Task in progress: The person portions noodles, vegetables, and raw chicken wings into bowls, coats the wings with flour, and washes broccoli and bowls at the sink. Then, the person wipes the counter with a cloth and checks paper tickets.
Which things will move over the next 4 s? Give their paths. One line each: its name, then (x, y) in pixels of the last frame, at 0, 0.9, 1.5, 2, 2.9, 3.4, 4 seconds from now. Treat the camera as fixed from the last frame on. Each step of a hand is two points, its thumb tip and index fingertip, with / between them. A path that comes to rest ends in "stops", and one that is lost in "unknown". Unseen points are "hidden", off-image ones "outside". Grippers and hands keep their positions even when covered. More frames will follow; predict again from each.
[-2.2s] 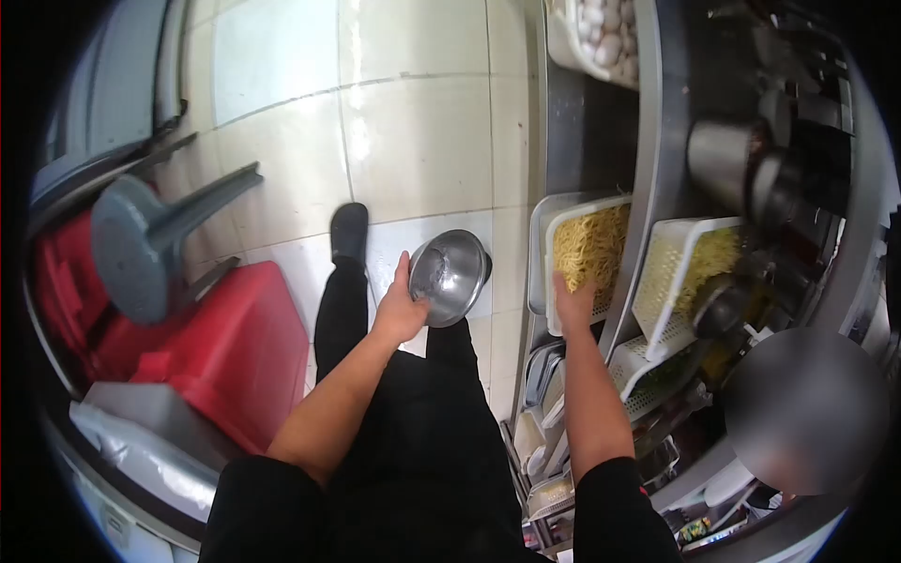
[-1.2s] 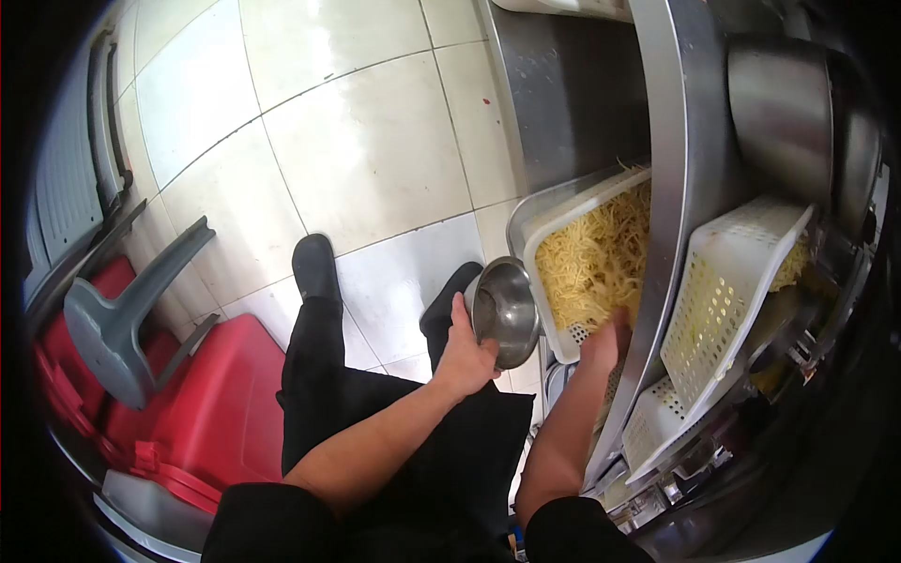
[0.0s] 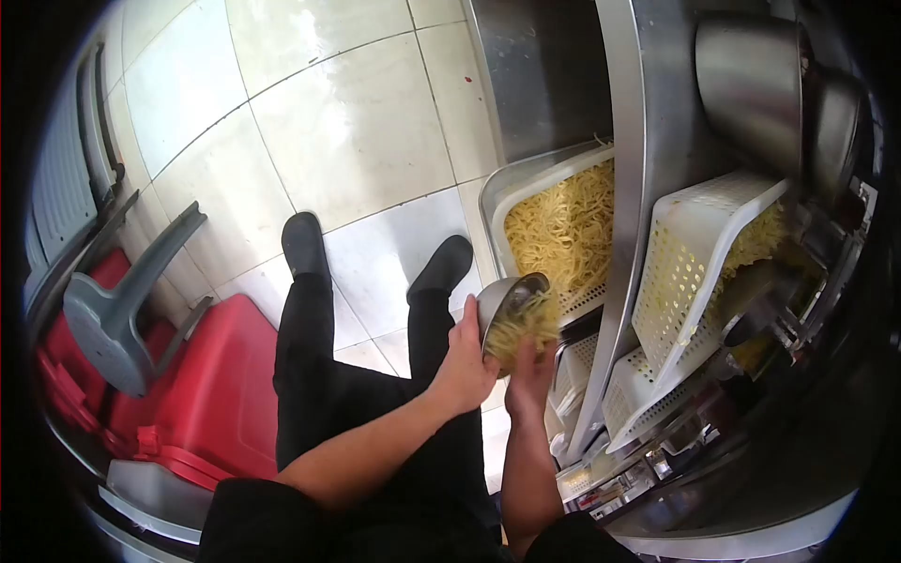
small steel bowl: (507, 312) (499, 329) (533, 314) (517, 318) (439, 291) (475, 307) outside
portion of yellow noodles: (522, 327) (504, 316) (537, 308) (514, 312) (436, 288) (476, 311) hidden
left hand: (486, 358)/(465, 304) (470, 347)/(453, 302) (490, 322)/(487, 271) (477, 331)/(464, 282) (393, 305)/(393, 259) (430, 315)/(428, 263) outside
right hand: (529, 340)/(537, 321) (580, 305)/(573, 302) (552, 337)/(582, 318) (526, 338)/(536, 323) (523, 239)/(547, 240) (535, 351)/(549, 326) unknown

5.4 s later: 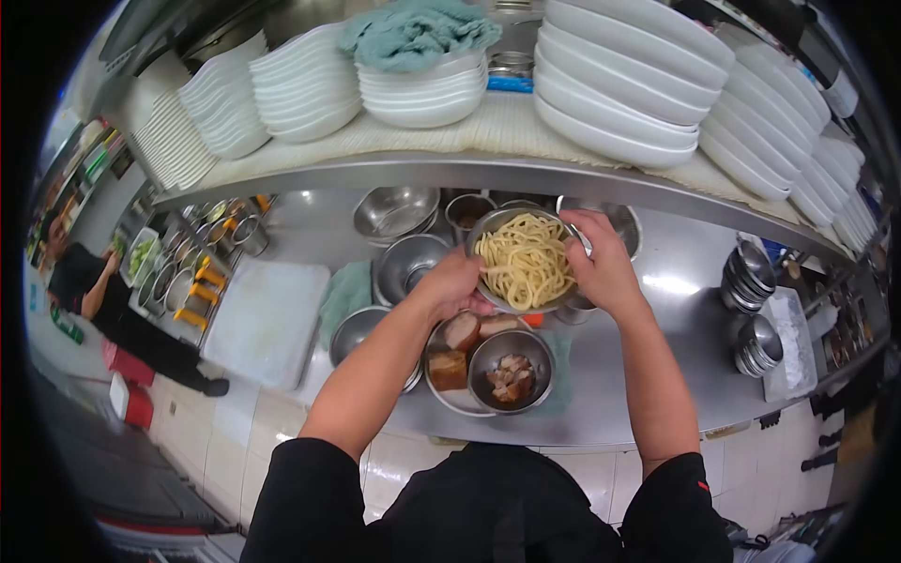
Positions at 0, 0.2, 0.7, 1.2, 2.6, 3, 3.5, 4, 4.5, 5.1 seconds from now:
small steel bowl: (522, 258) (532, 236) (527, 236) (524, 236) (673, 308) (662, 264) stops
portion of yellow noodles: (524, 259) (532, 236) (526, 235) (523, 235) (677, 309) (662, 256) stops
steel mixing bowl: (755, 263) (755, 263) (755, 263) (755, 263) (755, 263) (755, 263) (756, 268) (741, 337) (618, 511) (627, 497)
left hand: (487, 259)/(492, 258) (497, 227)/(494, 229) (488, 225)/(489, 229) (486, 214)/(482, 228) (663, 307)/(657, 296) (684, 330)/(672, 317) (745, 244)/(736, 223) (717, 358)/(710, 350) (624, 528)/(594, 527) (624, 514)/(602, 503)
right hand: (575, 239)/(567, 214) (597, 258)/(598, 239) (608, 290)/(614, 277) (556, 256)/(563, 232) (713, 496)/(713, 494) (747, 511)/(745, 510) (778, 455)/(773, 456) (744, 463)/(739, 462) (676, 443)/(683, 418) (652, 387)/(656, 377)

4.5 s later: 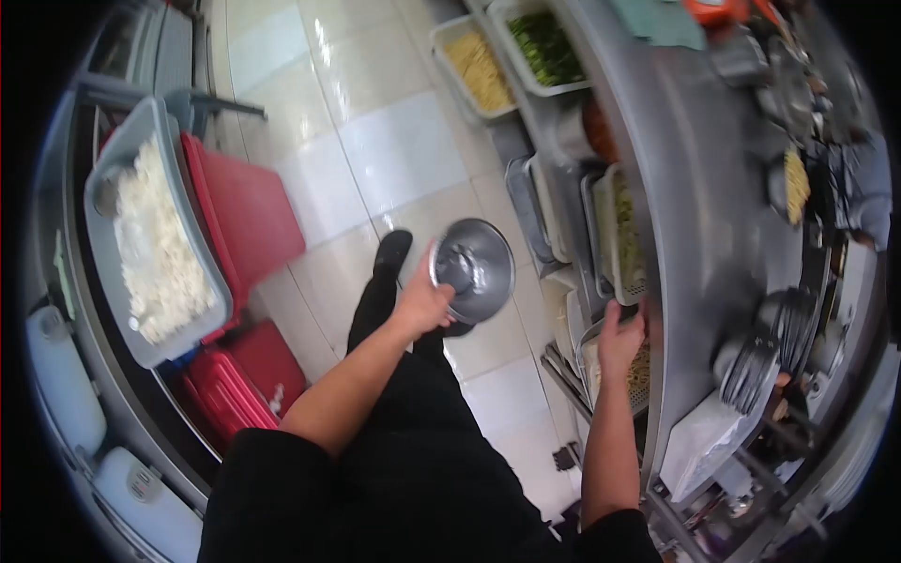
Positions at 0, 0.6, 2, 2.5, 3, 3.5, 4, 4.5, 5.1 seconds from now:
steel mixing bowl: (470, 270) (486, 282) (561, 252) (537, 236) (545, 220) (545, 198) (525, 191) (519, 171) (571, 232)
chopped cabbage leaves: hidden (629, 224) (557, 230) (523, 205) (528, 191) (524, 164) (497, 151) (493, 142) (619, 198)
handful of shredded carrots: hidden hidden hidden hidden hidden hidden (591, 103) (619, 121) (603, 228)
left hand: (449, 291)/(432, 243) (465, 290)/(465, 250) (532, 252)/(531, 229) (508, 242)/(509, 216) (516, 228)/(514, 203) (512, 204)/(513, 180) (500, 201)/(500, 176) (492, 181)/(489, 158) (536, 225)/(543, 181)
right hand: (611, 303)/(641, 298) (647, 243)/(653, 249) (630, 252)/(641, 247) (627, 228)/(645, 212) (647, 233)/(652, 231) (580, 214)/(588, 208) (603, 111)/(618, 99) (638, 132)/(647, 126) (596, 275)/(623, 241)

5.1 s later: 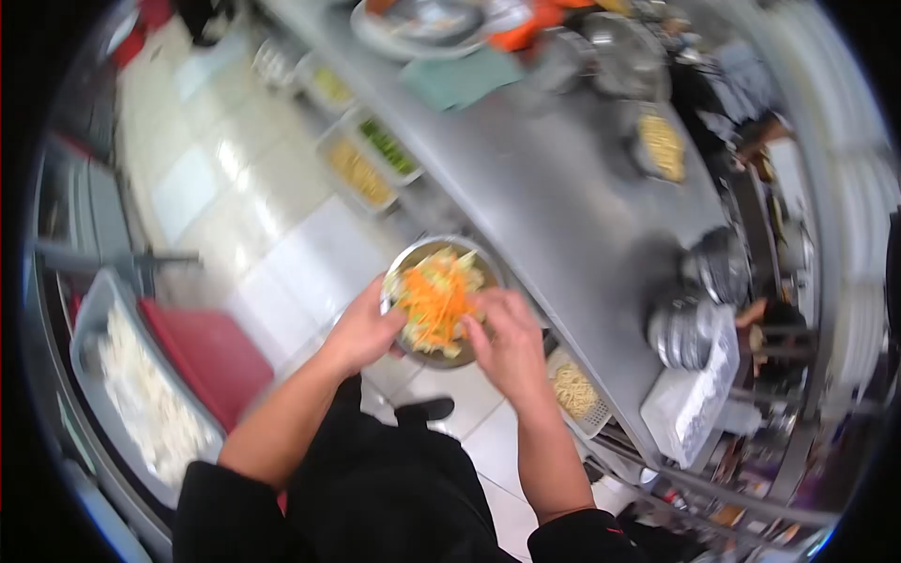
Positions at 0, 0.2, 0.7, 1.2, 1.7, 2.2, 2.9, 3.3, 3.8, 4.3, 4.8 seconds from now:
steel mixing bowl: (442, 301) (538, 291) (678, 224) (648, 221) (648, 221) (648, 221) (648, 221) (648, 221) (648, 221) (648, 221) (640, 194)
chopped cabbage leaves: (445, 272) (588, 283) (713, 263) hidden hidden hidden (774, 435) hidden hidden hidden hidden
handful of shredded carrots: (436, 301) (502, 271) (627, 177) hidden hidden hidden (636, 159) stops
empty steel bowl: (690, 332) (690, 332) (690, 332) (750, 397) (681, 520) (667, 530) (571, 485) (471, 475) (715, 362) (706, 332) (706, 332)
steel bowl of sliced meat: hidden hidden hidden hidden hidden hidden (699, 480) (666, 202) (671, 203) (671, 203) (661, 172)
left hand: (404, 312)/(404, 272) (520, 327)/(510, 284) (701, 306)/(692, 264) (760, 373)/(758, 369) (691, 509)/(692, 503) (681, 528)/(682, 522) (567, 510)/(564, 503) (460, 509)/(451, 507) (740, 405)/(724, 386) (650, 212)/(626, 203) (624, 154)/(615, 142)
right hand: (466, 330)/(474, 297) (606, 426)/(631, 400) (633, 503)/(642, 490) (687, 535)/(689, 532) (711, 494)/(713, 487) (720, 487)/(722, 482) (687, 497)/(699, 486) (654, 242)/(664, 226) (749, 372)/(755, 343) (743, 262)/(740, 246) (674, 197)/(676, 194)

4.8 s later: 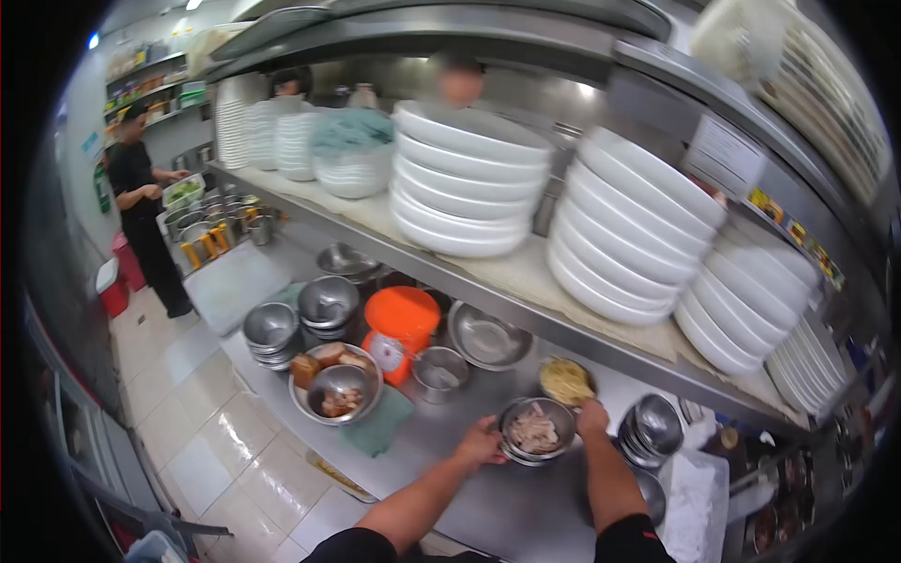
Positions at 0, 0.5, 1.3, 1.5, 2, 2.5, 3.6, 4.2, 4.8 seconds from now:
steel mixing bowl: (531, 449) (536, 402) stops
steel bowl of sliced meat: (536, 428) (537, 395) hidden hidden hidden hidden hidden hidden hidden
white paper tub: hidden (227, 92) (227, 92) (227, 92) (227, 92) (227, 92) (172, 113) (153, 97) (184, 114)
stack of white paper tubs: (229, 129) (229, 129) (229, 129) (229, 129) (229, 129) (229, 129) (200, 149) (214, 130) (230, 127)
left hand: (502, 434)/(498, 421) (422, 367)/(426, 353) (195, 138)/(198, 137) (199, 123)/(203, 118) (211, 101)/(223, 107) (229, 110)/(243, 115) (175, 110)/(170, 107) (148, 101)/(144, 109) (175, 120)/(178, 126)
right hand: (577, 414)/(580, 408) (545, 431)/(548, 430) (258, 298)/(270, 285) (223, 253)/(232, 240) (201, 122)/(205, 105) (224, 146)/(225, 124) (179, 137)/(187, 116) (183, 127)/(194, 110) (197, 124)/(206, 107)

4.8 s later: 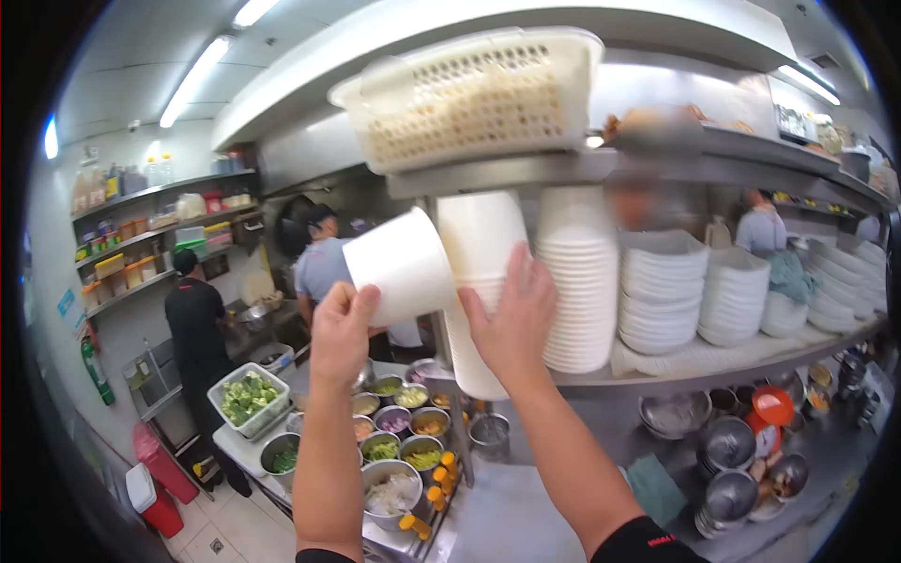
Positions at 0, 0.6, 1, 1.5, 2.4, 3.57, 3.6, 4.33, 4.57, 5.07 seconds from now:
white paper tub: (400, 267) (738, 451) (838, 434) (845, 444) (845, 444) hidden hidden hidden hidden hidden
empty steel bowl: (728, 442) (728, 442) (728, 442) (728, 442) (728, 442) (723, 440) (724, 440) (440, 503) (280, 532) (211, 545)
left hand: (362, 287)/(367, 303) (568, 503)/(573, 502) (780, 447)/(780, 444) (817, 417)/(814, 406) (826, 406)/(825, 397) outside outside outside outside/(253, 546) (226, 562)/outside
right hand: (468, 295)/(525, 248) (761, 437)/(758, 422) (849, 442)/(854, 436) (843, 471)/(851, 457) (827, 442)/(837, 431) (714, 458)/(718, 449) (715, 457)/(719, 448) (464, 546)/(458, 535) (315, 557)/(302, 549) (222, 477)/(217, 460)

